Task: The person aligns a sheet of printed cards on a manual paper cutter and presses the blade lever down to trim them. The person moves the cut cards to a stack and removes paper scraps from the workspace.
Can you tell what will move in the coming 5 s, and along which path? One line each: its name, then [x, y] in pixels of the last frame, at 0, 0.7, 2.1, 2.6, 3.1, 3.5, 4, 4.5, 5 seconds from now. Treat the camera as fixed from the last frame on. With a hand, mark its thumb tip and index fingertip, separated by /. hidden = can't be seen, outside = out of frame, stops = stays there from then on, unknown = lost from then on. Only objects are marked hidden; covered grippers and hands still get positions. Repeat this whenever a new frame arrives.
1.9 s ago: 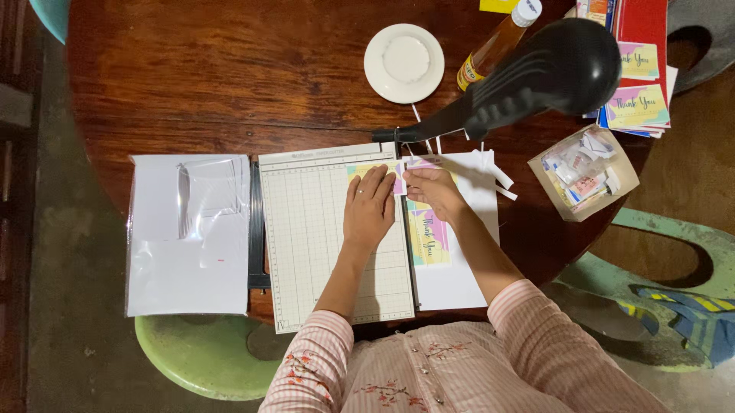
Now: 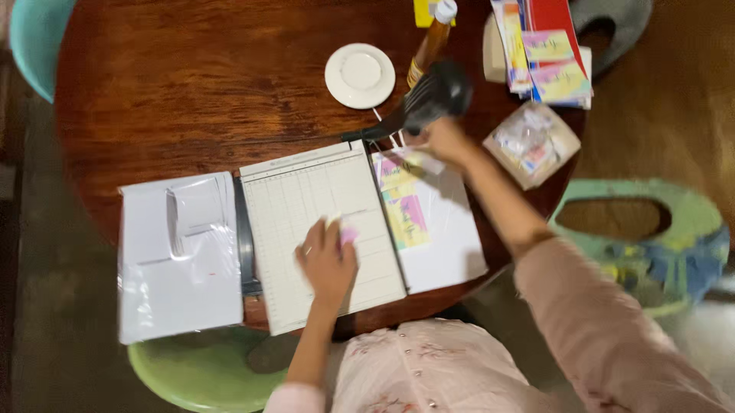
pastel Thank You card: [338, 235] [346, 258] [333, 265] [465, 144] [505, 103] [524, 71] [527, 74] [530, 53] [530, 53]
pastel Thank You card: [399, 169] [393, 168] [536, 50] [561, 41] [561, 41] hidden hidden hidden hidden
printed Thank You card strip: [405, 213] [405, 213] [405, 213] [405, 213] [405, 213] [405, 213] [405, 213] [405, 197] [389, 204]
left hand: [346, 243]/[337, 222] [351, 256]/[317, 265] [315, 271]/[306, 277] [438, 160]/[427, 159] [472, 174]/[469, 171] [594, 170]/[584, 167] [596, 141]/[582, 116] [428, 210]/[404, 194] [397, 230]/[386, 223]
right hand: [406, 149]/[415, 144] [405, 192]/[397, 161] [539, 54]/[525, 40] [495, 139]/[473, 125] [512, 100]/[501, 90] [532, 63]/[529, 53] [525, 98]/[515, 65] [443, 154]/[434, 137] [389, 170]/[396, 159]

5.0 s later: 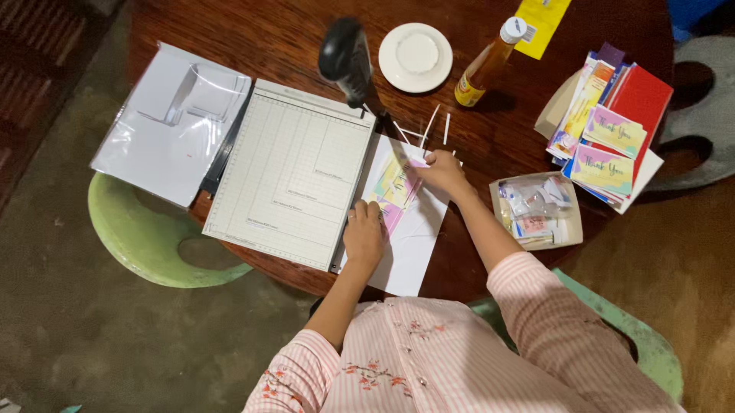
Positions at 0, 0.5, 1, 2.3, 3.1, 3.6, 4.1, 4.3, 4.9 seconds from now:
printed Thank You card strip: [392, 197] [394, 196] [400, 201] [305, 197] [298, 161] [337, 142] [336, 132] stops
left hand: [380, 223]/[374, 210] [379, 224]/[371, 202] [379, 225]/[372, 193] [292, 197]/[300, 193] [284, 158]/[295, 151] [322, 175]/[330, 172] [364, 143]/[370, 129] stops
right hand: [412, 168]/[426, 162] [412, 195]/[418, 186] [406, 196]/[410, 191] [417, 197]/[420, 198] [336, 186]/[345, 183] [381, 143]/[386, 148] [394, 146]/[398, 151] stops

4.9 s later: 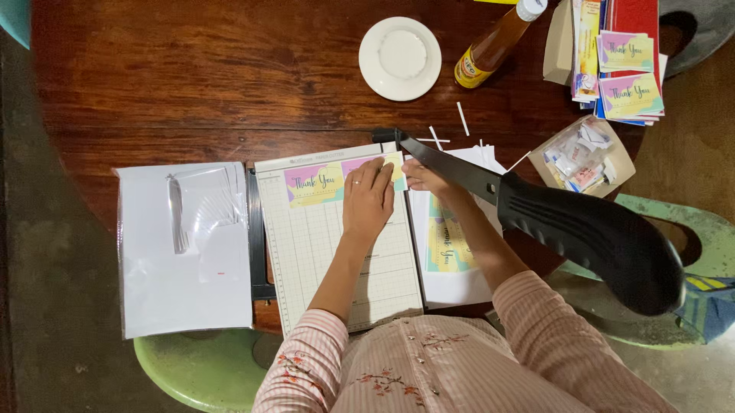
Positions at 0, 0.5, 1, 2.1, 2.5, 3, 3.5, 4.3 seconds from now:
black paper cutter blade lever: [554, 220] [554, 220] [554, 220] [450, 367] [443, 356] [554, 211] stops
printed Thank You card strip: [343, 180] [343, 180] [343, 180] [341, 181] [337, 177] [348, 181] [402, 169] [402, 168]
right hand: [406, 166]/[406, 167] [405, 165]/[404, 167] [404, 165]/[405, 168] [449, 386]/[452, 358] [443, 370]/[438, 382] [423, 175]/[421, 161] [457, 147]/[461, 138] [492, 147]/[497, 135]

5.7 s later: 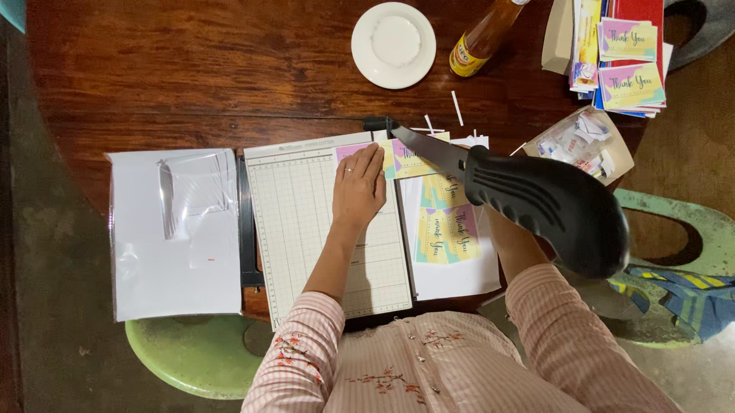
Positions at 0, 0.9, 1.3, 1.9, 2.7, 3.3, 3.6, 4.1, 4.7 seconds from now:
black paper cutter blade lever: [519, 195] [498, 298] [421, 334] [519, 58] [520, 112] stops
printed Thank You card strip: [392, 158] [387, 160] [359, 162] [362, 163] [371, 173] [365, 159] stops
left hand: [380, 171]/[381, 151] [380, 171]/[384, 147] [382, 176]/[384, 149] [376, 195]/[391, 177] [387, 182]/[392, 160] [382, 167]/[385, 146] stops
right hand: [483, 126]/[486, 118] [730, 343]/[513, 279] [410, 365]/[415, 360] [633, 150]/[554, 121] [401, 168]/[396, 167] [398, 151]/[396, 155] stops

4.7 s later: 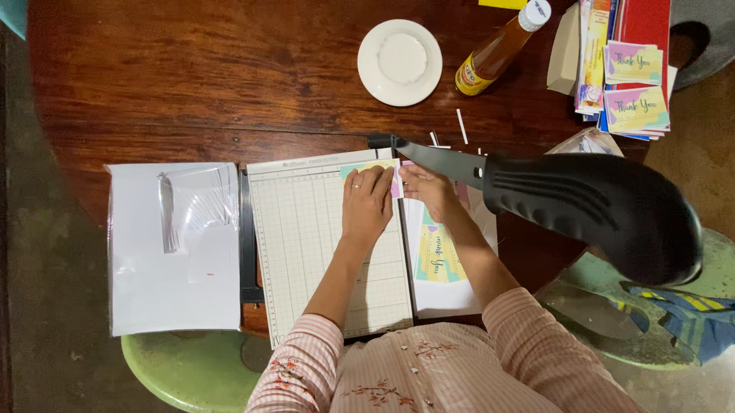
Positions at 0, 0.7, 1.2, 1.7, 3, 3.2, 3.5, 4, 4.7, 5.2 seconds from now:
black paper cutter blade lever: [551, 198] [551, 198] [551, 198] [549, 191] [590, 233] [594, 215] stops
printed Thank You card strip: [370, 179] [370, 179] [369, 180] [367, 186] [377, 226] [390, 254] [409, 274] [409, 286] [453, 250] [558, 229]
pastel Thank You card: [436, 188] [436, 188] [436, 188] [436, 188] [436, 188] [436, 188] [435, 164] [438, 168] [483, 190] [523, 208]
left hand: [388, 188]/[391, 168] [387, 187]/[391, 168] [387, 189]/[391, 169] [386, 187]/[391, 168] [383, 214]/[382, 191] [383, 241]/[364, 214] [398, 263]/[362, 249] [399, 267]/[364, 264] [423, 218]/[415, 211] [492, 201]/[486, 186]
right hand: [403, 170]/[399, 172] [403, 170]/[398, 172] [403, 172]/[398, 172] [504, 167]/[493, 153] [683, 305]/[598, 206] [451, 207]/[437, 197] [434, 165]/[435, 139] [441, 182]/[447, 148] [481, 195]/[471, 186] [516, 219]/[501, 195]

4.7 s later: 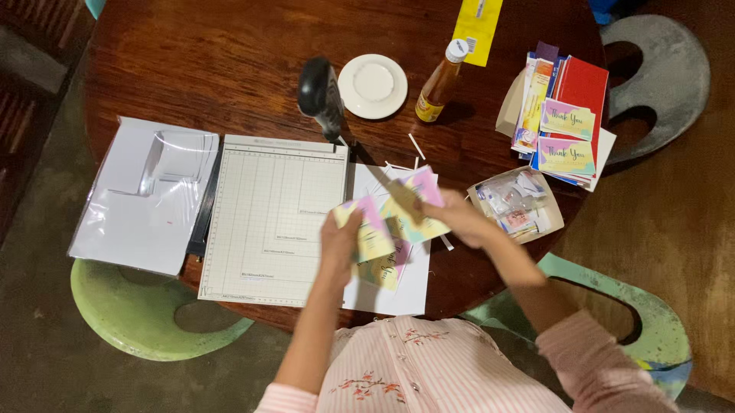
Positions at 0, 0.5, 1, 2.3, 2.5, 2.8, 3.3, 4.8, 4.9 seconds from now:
printed Thank You card strip: [363, 227] [425, 216] [478, 212] [542, 168] [539, 164] [549, 155] [556, 155] stops
pastel Thank You card: [418, 204] [430, 213] [479, 212] hidden hidden hidden hidden hidden hidden
printed Thank You card strip: [380, 262] [380, 262] [380, 262] [384, 233] [387, 234] [382, 235] [352, 224] [299, 167] [299, 166]
left hand: [360, 214]/[358, 210] [414, 205]/[412, 193] [453, 213]/[447, 198] [379, 265]/[357, 250] [390, 255]/[366, 241] [382, 251]/[367, 241] [358, 230]/[359, 220] [330, 182]/[334, 165] [331, 182]/[334, 166]
right hand: [418, 210]/[415, 205] [432, 225]/[428, 207] [501, 215]/[492, 207] [543, 190]/[541, 148] [542, 188]/[539, 143] [537, 169]/[550, 133] [381, 257]/[377, 250] [360, 174]/[364, 173] [361, 176]/[365, 176]

